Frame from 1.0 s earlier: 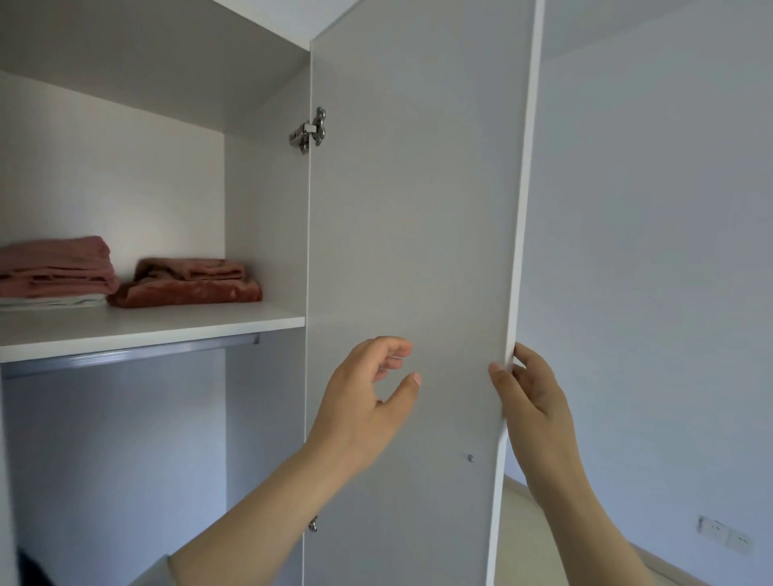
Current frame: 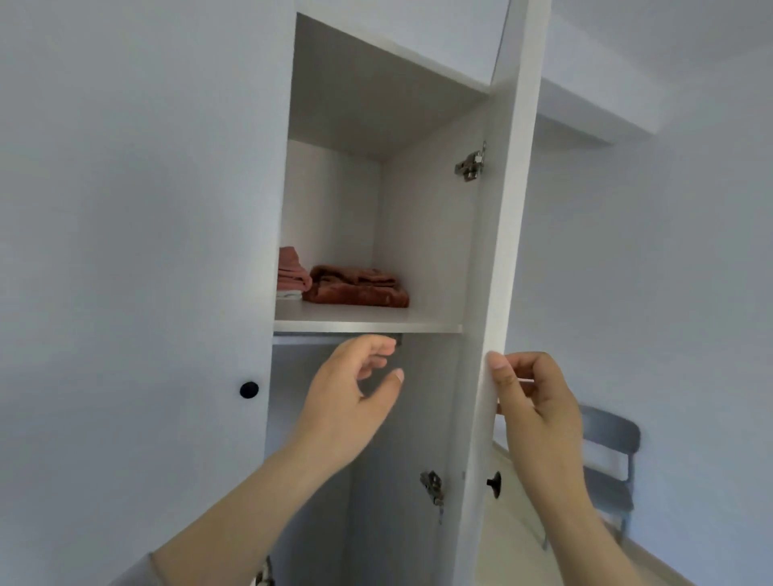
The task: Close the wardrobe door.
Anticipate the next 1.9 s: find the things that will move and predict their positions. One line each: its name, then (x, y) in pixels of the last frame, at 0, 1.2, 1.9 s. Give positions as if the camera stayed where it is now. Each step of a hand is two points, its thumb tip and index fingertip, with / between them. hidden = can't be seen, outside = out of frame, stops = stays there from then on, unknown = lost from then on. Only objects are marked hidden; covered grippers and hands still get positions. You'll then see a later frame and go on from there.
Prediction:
white wardrobe door: (489, 302) (389, 273) (389, 269)
left hand: (398, 372)/(399, 347) (222, 361)/(220, 338) (223, 358)/(221, 336)
right hand: (500, 357)/(495, 372) (290, 315)/(310, 318) (286, 323)/(296, 308)

